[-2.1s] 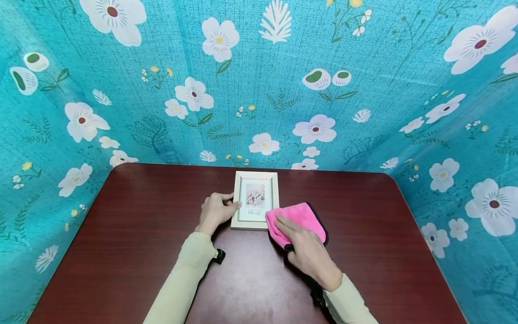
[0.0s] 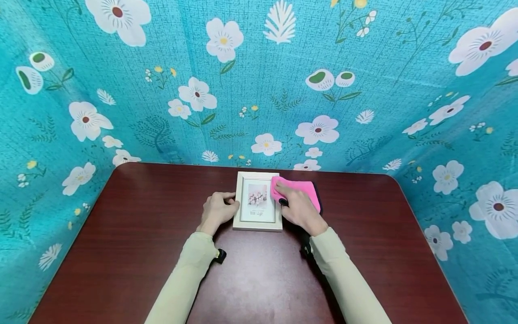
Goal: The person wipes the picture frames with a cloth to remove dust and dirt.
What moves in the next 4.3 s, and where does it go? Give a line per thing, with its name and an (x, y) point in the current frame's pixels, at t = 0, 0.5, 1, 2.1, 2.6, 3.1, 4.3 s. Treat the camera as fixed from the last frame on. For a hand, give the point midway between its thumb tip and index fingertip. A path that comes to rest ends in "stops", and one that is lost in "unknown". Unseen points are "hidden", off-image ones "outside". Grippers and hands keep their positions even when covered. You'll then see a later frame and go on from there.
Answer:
pink cloth with black trim: (297, 192) (298, 198) (298, 204) (300, 218) (300, 218) (301, 218) (275, 184)
right hand: (284, 195) (284, 202) (285, 207) (287, 225) (287, 225) (288, 225) (281, 186)

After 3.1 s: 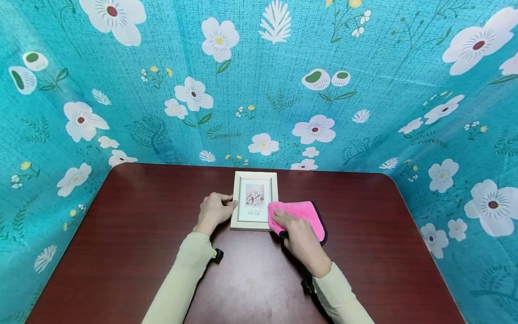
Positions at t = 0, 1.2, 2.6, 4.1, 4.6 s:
pink cloth with black trim: (298, 218) (273, 184) (271, 188) (284, 190) (288, 186)
right hand: (285, 224) (278, 185) (249, 196) (268, 196) (274, 186)

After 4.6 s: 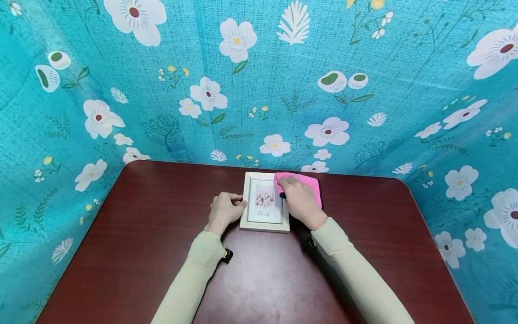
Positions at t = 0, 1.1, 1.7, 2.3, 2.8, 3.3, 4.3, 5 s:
pink cloth with black trim: (299, 188) (279, 189) (281, 189) (286, 191) (289, 190) (296, 191) (279, 199) (280, 200)
right hand: (285, 187) (259, 195) (262, 196) (267, 198) (275, 197) (282, 194) (257, 205) (260, 208)

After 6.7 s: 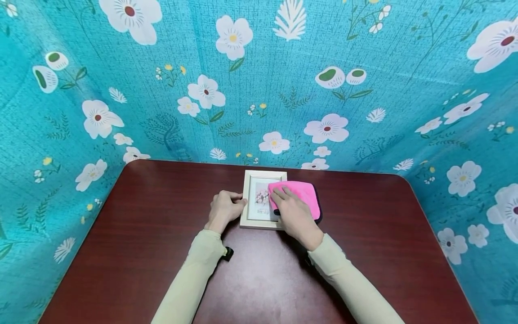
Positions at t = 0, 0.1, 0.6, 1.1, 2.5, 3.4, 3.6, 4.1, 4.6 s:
pink cloth with black trim: (295, 200) (292, 199) (278, 199) (282, 200) (293, 200) (280, 216) (283, 217) (291, 218) (298, 218)
right hand: (280, 205) (278, 202) (259, 205) (263, 208) (280, 201) (259, 224) (263, 225) (271, 224) (282, 224)

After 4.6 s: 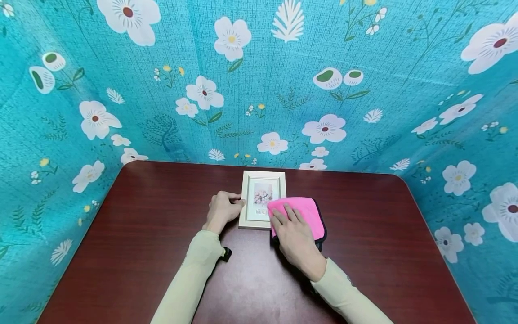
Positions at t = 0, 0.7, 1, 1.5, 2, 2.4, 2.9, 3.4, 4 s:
pink cloth with black trim: (296, 219) (280, 211) (277, 219) (276, 221) (276, 221) (280, 221) (286, 222) (293, 222) (284, 204)
right hand: (280, 224) (272, 213) (261, 218) (255, 224) (256, 225) (261, 225) (267, 225) (274, 227) (272, 203)

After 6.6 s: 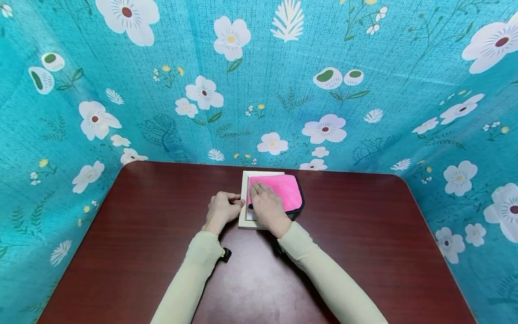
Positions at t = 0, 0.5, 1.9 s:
pink cloth with black trim: (277, 193) (283, 195) (314, 213)
right hand: (257, 194) (265, 193) (317, 196)

